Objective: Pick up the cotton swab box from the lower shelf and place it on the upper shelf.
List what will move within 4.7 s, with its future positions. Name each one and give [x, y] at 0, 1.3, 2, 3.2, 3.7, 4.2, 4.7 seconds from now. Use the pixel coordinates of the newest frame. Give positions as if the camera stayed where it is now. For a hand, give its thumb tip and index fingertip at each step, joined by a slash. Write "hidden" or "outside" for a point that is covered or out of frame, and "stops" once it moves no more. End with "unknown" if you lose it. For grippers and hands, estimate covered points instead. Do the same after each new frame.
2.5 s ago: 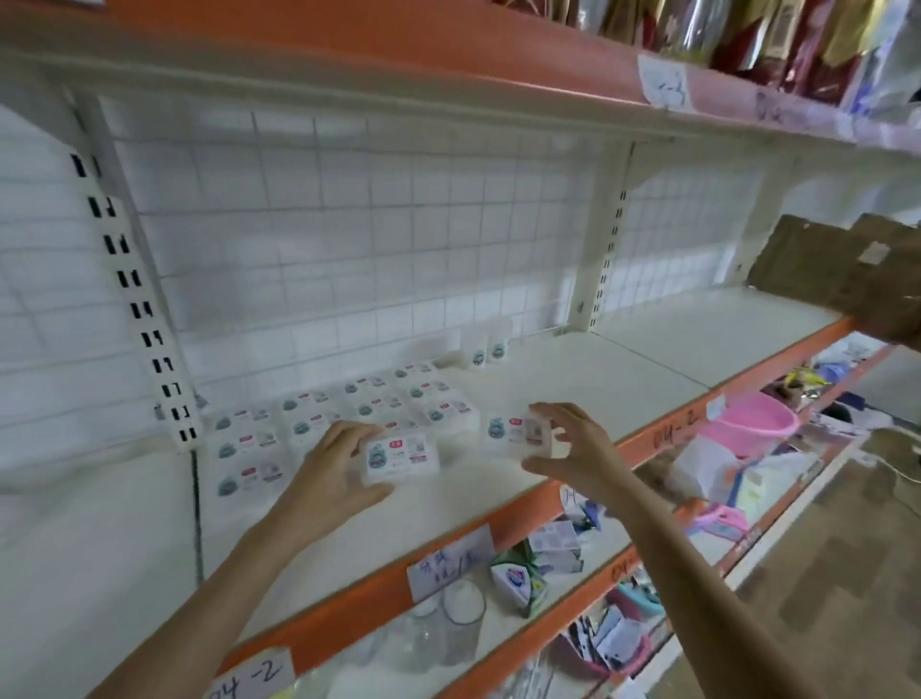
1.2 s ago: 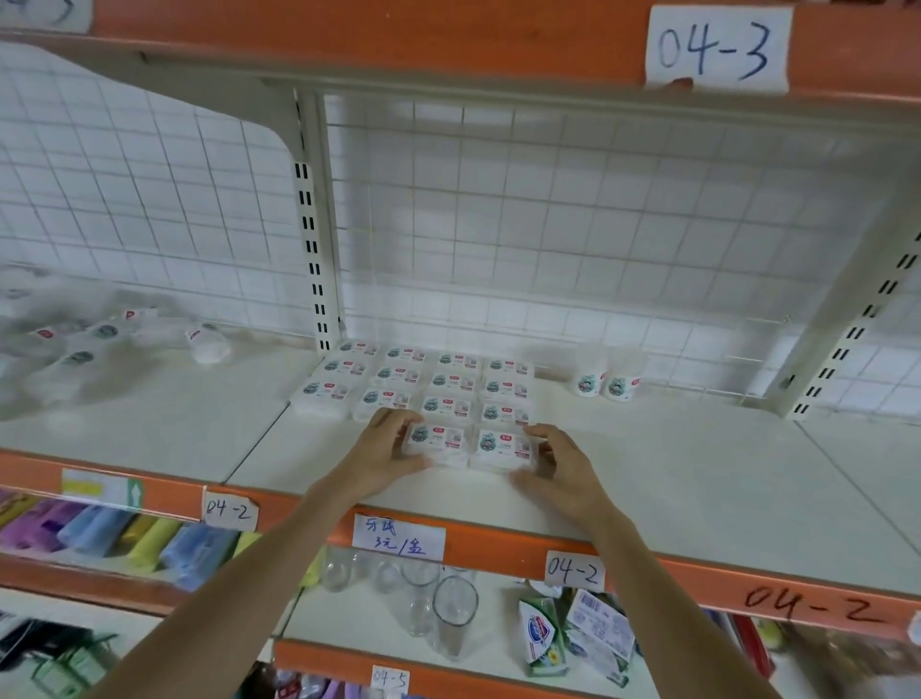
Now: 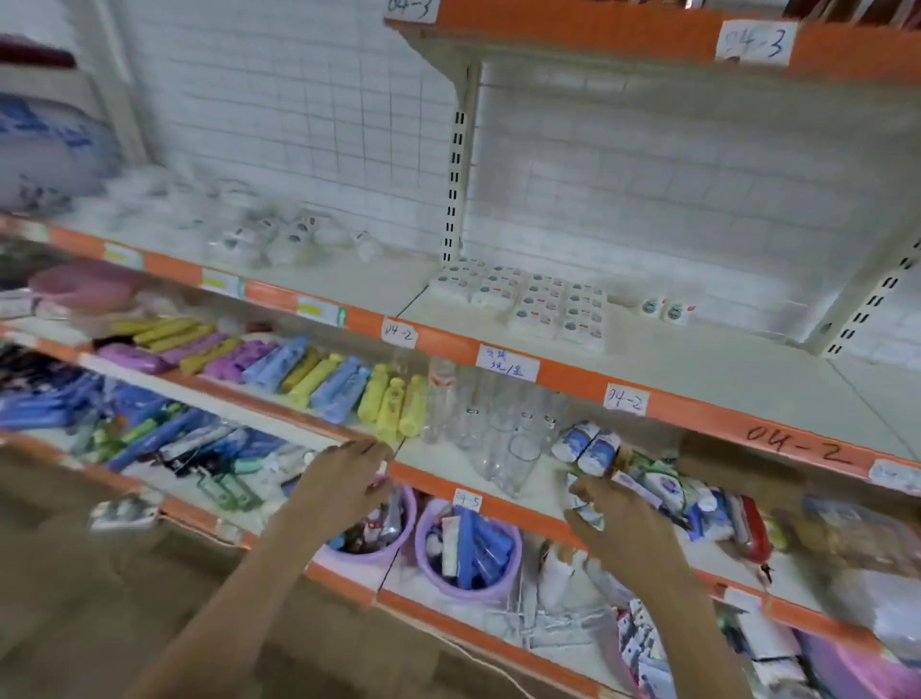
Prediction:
round clear swab container: hidden hidden hidden [283, 219] [276, 224] [278, 223] [273, 202]
left hand: [385, 488]/[382, 477] [17, 290]/[27, 271] [256, 219]/[262, 210] [286, 212]/[296, 204] [278, 220]/[298, 208] [279, 216]/[290, 202] [277, 180]/[289, 180]
right hand: [567, 501]/[567, 481] [164, 288]/[173, 273] [277, 216]/[285, 208] [301, 232]/[326, 214] [289, 225]/[294, 206] [286, 226]/[313, 209] [312, 197]/[320, 186]

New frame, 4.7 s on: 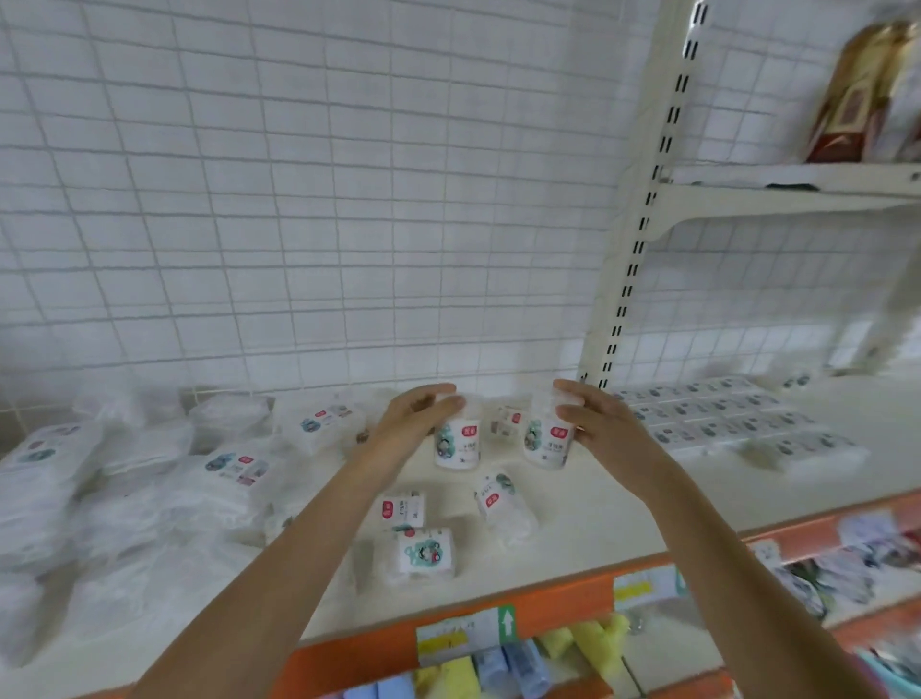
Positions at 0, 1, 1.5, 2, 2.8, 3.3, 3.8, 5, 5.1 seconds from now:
round clear swab container: [458, 437] outside outside outside [823, 372] stops
round clear swab container: [547, 434] outside outside outside [849, 369] stops
left hand: [461, 401]/[461, 390] outside outside outside/[919, 366] [843, 360]/[816, 348] [845, 357]/[820, 346] [840, 358]/[818, 346] [828, 370]/[811, 354] [853, 388]/[833, 374]
right hand: [556, 413]/[549, 389] outside outside outside [862, 362]/[843, 351] [854, 360]/[841, 352] [853, 359]/[841, 353] [904, 365]/[888, 350] outside

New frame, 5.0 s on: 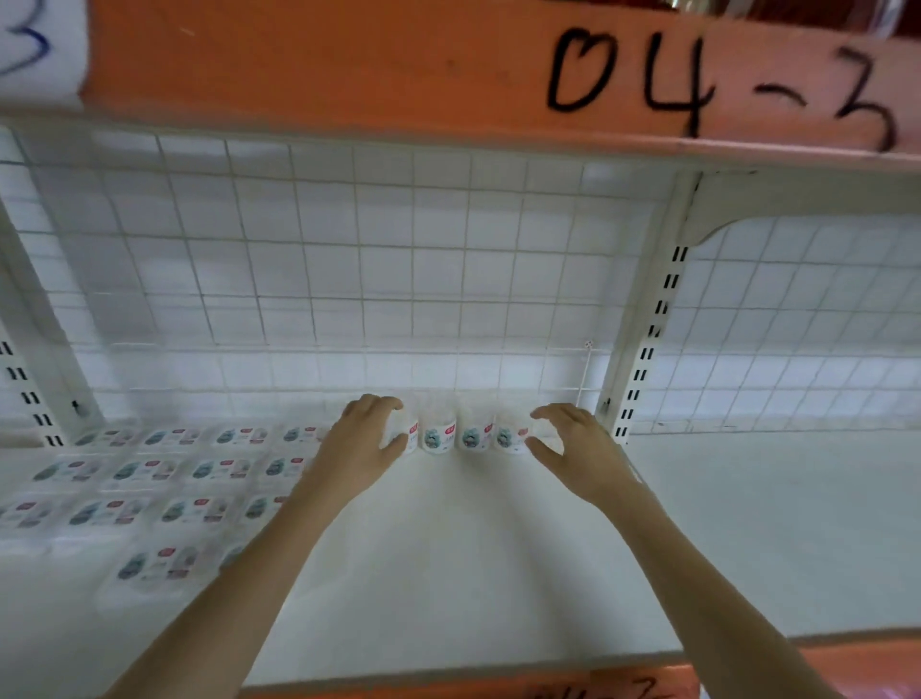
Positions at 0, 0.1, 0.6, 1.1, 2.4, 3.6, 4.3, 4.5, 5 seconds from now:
left hand: [402, 432]/[398, 403] [403, 467]/[399, 440] outside unknown
right hand: [530, 436]/[533, 408] [553, 476]/[554, 447] outside outside outside outside outside outside outside

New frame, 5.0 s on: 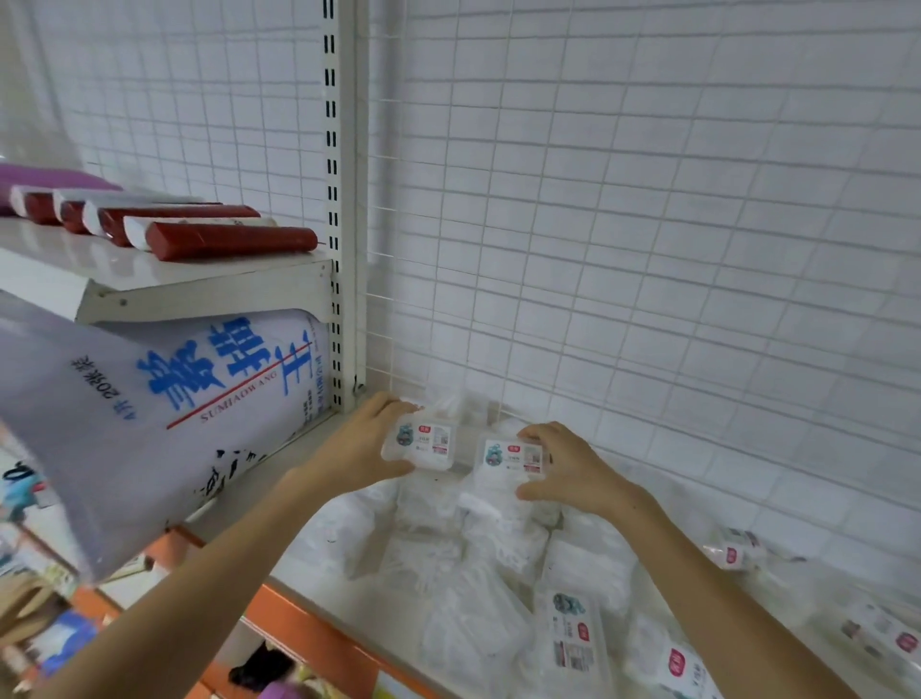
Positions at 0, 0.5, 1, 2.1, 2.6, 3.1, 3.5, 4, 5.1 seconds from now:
flat clear swab box: [420, 441] [406, 471] outside hidden hidden outside outside outside hidden
flat clear swab box: [512, 461] [574, 514] hidden hidden hidden outside outside outside hidden
left hand: [417, 466]/[416, 403] [410, 492]/[415, 422] outside unknown
right hand: [514, 490]/[516, 431] [584, 540]/[610, 463] outside unknown

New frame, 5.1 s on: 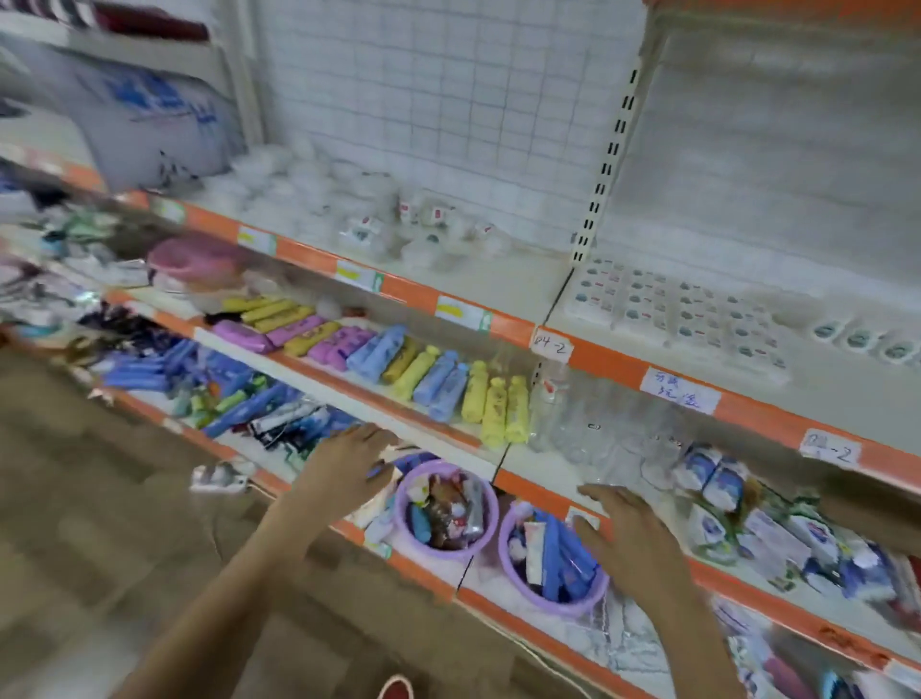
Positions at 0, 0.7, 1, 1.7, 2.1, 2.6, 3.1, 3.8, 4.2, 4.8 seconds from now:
flat clear swab box: hidden hidden [270, 156] [270, 156] [276, 151] [270, 152] [265, 154] [275, 158] [346, 248] [444, 397]
flat clear swab box: hidden hidden hidden hidden [304, 161] [299, 144] [298, 150] [337, 183] [388, 331] [464, 596]
left hand: [390, 467]/[390, 458] [118, 373]/[127, 348] [131, 257]/[139, 241] [222, 162]/[223, 148] [283, 160]/[262, 144] [256, 162]/[263, 139] [251, 163]/[260, 142] [256, 166]/[283, 147] [315, 252]/[363, 233] [402, 396]/[469, 379]
right hand: [575, 511]/[575, 479] [306, 360]/[310, 340] [293, 263]/[297, 250] [294, 151]/[298, 142] [299, 175]/[313, 155] [304, 130]/[313, 143] [297, 170]/[311, 145] [337, 205]/[356, 170] [370, 360]/[414, 326] [417, 612]/[496, 626]

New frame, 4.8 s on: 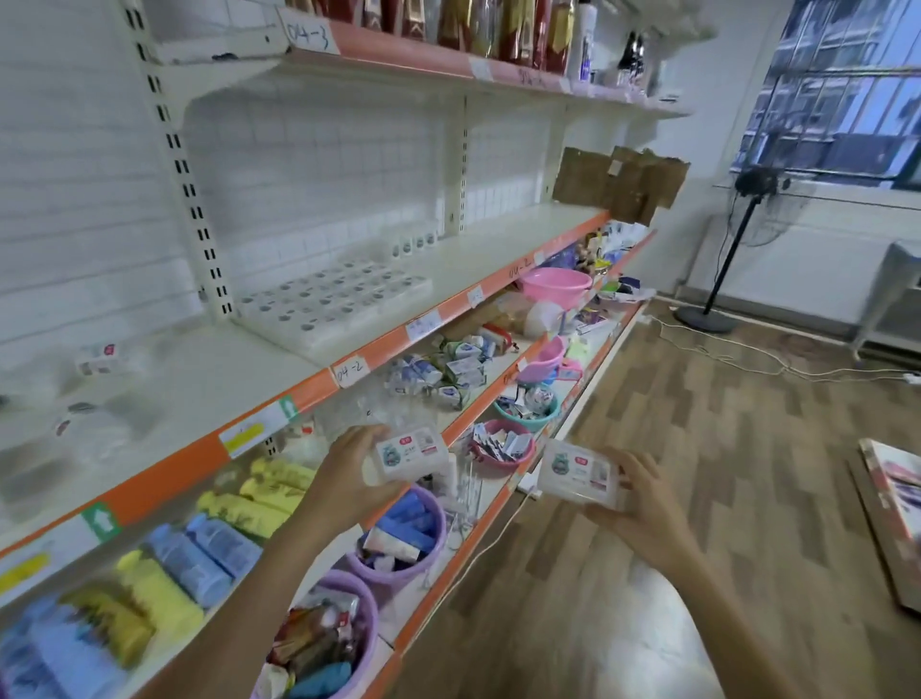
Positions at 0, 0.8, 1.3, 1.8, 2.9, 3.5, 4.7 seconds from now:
flat clear swab box: [410, 454] [409, 297] [407, 305] [406, 305] [406, 305] [406, 305] hidden
flat clear swab box: [581, 474] [473, 269] [436, 287] [436, 286] [438, 287] [438, 287] hidden
left hand: [410, 484]/[391, 430] [421, 303]/[393, 285] [418, 308]/[393, 295] [415, 308]/[390, 297] [411, 307]/[381, 295] [538, 423]/[512, 428] outside
right hand: [583, 517]/[597, 459] [481, 284]/[473, 258] [445, 297]/[431, 283] [443, 290]/[430, 282] [468, 286]/[452, 268] [551, 343]/[531, 336] [157, 525]/[107, 515]

